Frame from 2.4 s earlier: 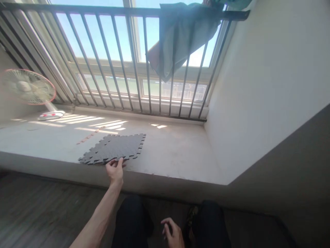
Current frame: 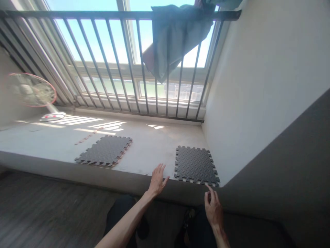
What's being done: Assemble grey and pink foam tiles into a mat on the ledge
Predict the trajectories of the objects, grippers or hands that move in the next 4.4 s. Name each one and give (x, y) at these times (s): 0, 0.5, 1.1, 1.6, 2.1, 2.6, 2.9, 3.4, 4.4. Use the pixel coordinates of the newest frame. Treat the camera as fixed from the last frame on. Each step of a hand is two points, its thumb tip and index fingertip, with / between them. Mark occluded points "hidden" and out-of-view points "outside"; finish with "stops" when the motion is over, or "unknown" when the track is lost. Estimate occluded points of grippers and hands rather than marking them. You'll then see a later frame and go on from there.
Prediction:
grey foam tile: (106, 150) (102, 151) (102, 150) (130, 159) (152, 164) (157, 158) stops
left hand: (166, 175)/(164, 165) (99, 165)/(94, 167) (107, 161)/(100, 163) (139, 173)/(133, 175) (132, 179)/(125, 177) (142, 170)/(137, 165) (141, 172)/(137, 166) (161, 178)/(163, 168) (170, 180)/(173, 170)
right hand: (206, 192)/(206, 185) (201, 195)/(200, 191) (200, 194)/(198, 191) (160, 178)/(161, 172) (169, 176)/(173, 169) (175, 169)/(178, 164) (175, 173)/(177, 166) (179, 177)/(177, 169) (174, 169)/(173, 161)

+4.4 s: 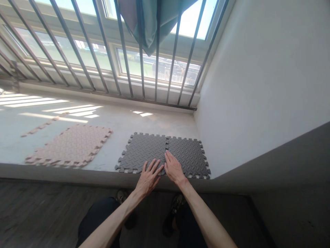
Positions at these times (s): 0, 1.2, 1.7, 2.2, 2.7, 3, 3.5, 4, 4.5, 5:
pink foam tile: (71, 145) (71, 145) (71, 145) (105, 158) (158, 143) (172, 138) (183, 129) stops
left hand: (161, 177)/(165, 165) (124, 164)/(126, 158) (84, 164)/(80, 164) (128, 172)/(125, 175) (131, 160)/(128, 155) (158, 150)/(151, 145) (173, 135)/(169, 131) (172, 136)/(171, 132) (175, 137)/(174, 132) (185, 146)/(183, 137)
right hand: (166, 164)/(164, 155) (170, 172)/(165, 165) (191, 207)/(186, 201) (148, 175)/(145, 170) (179, 159)/(180, 153) (191, 150)/(192, 146) (199, 138)/(200, 134) (195, 143)/(196, 137) (195, 143)/(195, 137) (190, 144)/(192, 138)

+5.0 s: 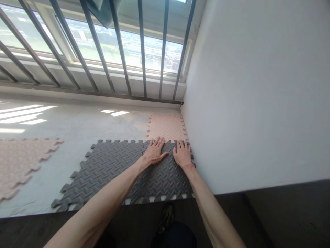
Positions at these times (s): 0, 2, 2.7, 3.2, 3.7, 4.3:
pink foam tile: (16, 163) (34, 163) (132, 138) (133, 143) (135, 126) (133, 127)
left hand: (168, 152)/(166, 140) outside (77, 154)/(75, 150) (90, 160)/(87, 147) (106, 136)/(102, 129) (118, 149)/(119, 138)
right hand: (175, 149)/(178, 141) (156, 227)/(153, 226) (131, 151)/(137, 143) (145, 155)/(153, 146) (141, 138)/(145, 132) (140, 148)/(139, 140)

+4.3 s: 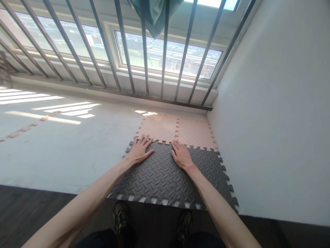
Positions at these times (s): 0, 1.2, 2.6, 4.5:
left hand: (154, 149)/(153, 138) (153, 149)/(147, 137) (152, 148)/(146, 138) (159, 241)/(166, 227)
right hand: (173, 150)/(171, 142) (164, 146)/(172, 137) (169, 136)/(173, 129) (148, 167)/(147, 155)

